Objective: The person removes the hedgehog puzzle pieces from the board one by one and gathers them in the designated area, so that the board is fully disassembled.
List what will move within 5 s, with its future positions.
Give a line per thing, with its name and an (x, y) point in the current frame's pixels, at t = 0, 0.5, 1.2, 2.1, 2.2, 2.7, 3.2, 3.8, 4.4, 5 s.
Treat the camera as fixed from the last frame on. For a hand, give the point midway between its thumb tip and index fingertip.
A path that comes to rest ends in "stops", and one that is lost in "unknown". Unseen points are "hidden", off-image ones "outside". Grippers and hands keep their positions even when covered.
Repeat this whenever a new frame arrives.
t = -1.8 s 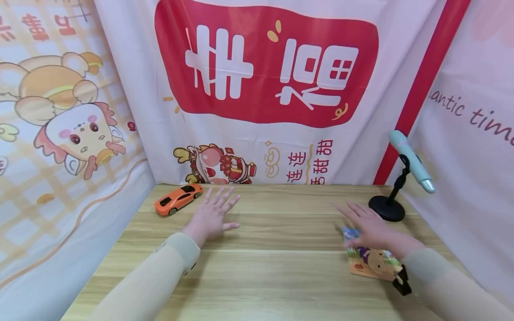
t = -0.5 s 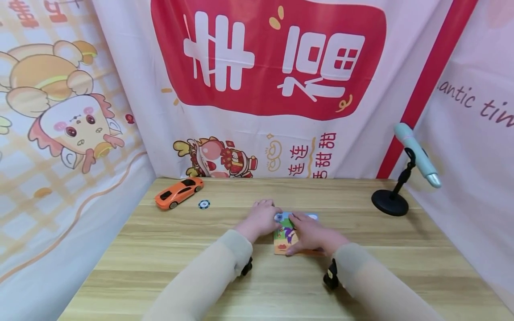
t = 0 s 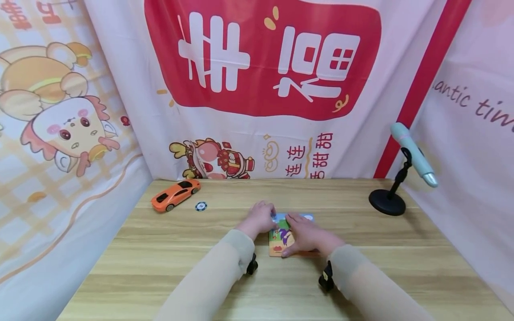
blue and green corner puzzle piece: (278, 219) (278, 219) (279, 218) (265, 212) (256, 211) (218, 214) stops
left hand: (274, 220) (275, 221) (275, 215) (258, 205) (249, 203) (212, 206) (222, 203) (281, 222) stops
right hand: (279, 233) (279, 232) (279, 232) (278, 225) (278, 226) (278, 226) (278, 225) (279, 226) (291, 228) (291, 227)

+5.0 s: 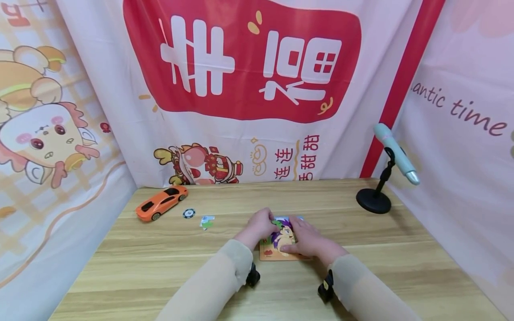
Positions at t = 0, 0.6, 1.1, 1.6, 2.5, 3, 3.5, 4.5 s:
hedgehog puzzle board: (284, 239) (284, 239) (284, 239) (284, 239) (296, 236) stops
green and purple edge puzzle piece: (280, 222) (258, 216) (234, 219) stops
blue corner puzzle piece with butterfly: hidden hidden hidden hidden (306, 219) (305, 219) (307, 220) (266, 209)
left hand: (273, 224) (249, 218) (223, 222) (245, 221) (287, 238) (295, 225) (299, 226) (259, 210)

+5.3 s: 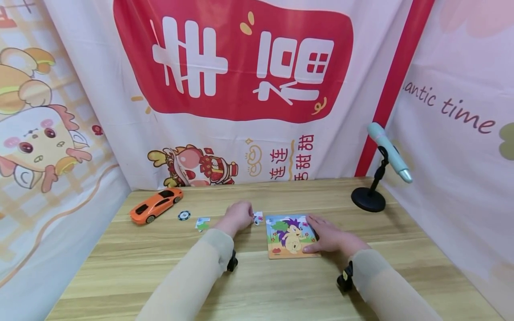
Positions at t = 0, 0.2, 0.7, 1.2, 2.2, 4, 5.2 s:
puzzle piece with tree trunk and purple spines: (275, 236) (275, 236) (275, 236) (275, 236) (275, 235) (196, 246) (195, 246)
left hand: (249, 217) (259, 221) (271, 234) (271, 234) (271, 226) (194, 236) (285, 234)

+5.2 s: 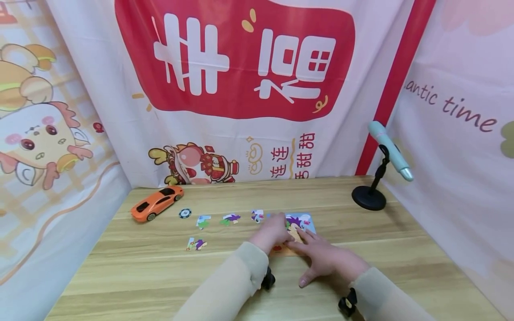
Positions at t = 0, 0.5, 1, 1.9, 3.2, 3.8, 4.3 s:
hedgehog face puzzle piece: (293, 233) (293, 233) (293, 229) (229, 240) stops
left hand: (286, 232) (286, 231) (282, 223) (222, 231) (289, 230) (294, 235) (294, 234)

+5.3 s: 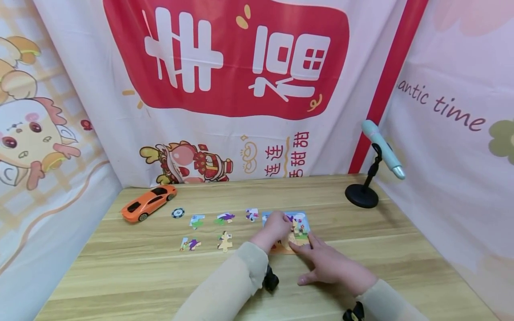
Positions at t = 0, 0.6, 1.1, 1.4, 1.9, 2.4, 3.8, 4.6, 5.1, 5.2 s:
cream and blue edge puzzle piece: (297, 226) (256, 219) (252, 238) (254, 240) hidden hidden (251, 240) stops
orange corner puzzle piece with apple: (273, 248) (273, 248) (273, 248) (273, 248) (273, 248) (273, 248) (210, 245) (182, 271) stops
left hand: (286, 224) (248, 218) (239, 232) (244, 232) (269, 242) (269, 243) (204, 238) (175, 261) (227, 243) (241, 241)

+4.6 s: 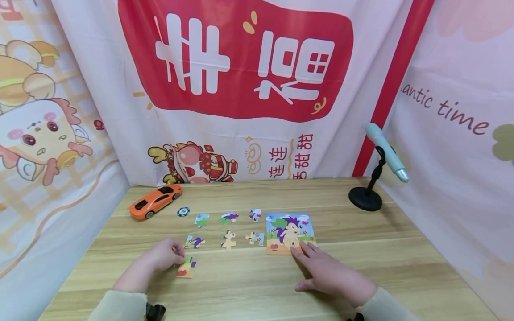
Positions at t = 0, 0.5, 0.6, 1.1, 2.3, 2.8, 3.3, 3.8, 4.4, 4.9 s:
hedgehog belly puzzle piece: hidden hidden hidden (290, 248) (292, 245) (286, 236) (233, 243) (225, 266) (224, 267) hidden
left hand: (181, 257) (231, 241) (245, 239) (282, 244) (284, 244) (273, 230) (229, 234) (216, 257) (232, 238) (278, 228)

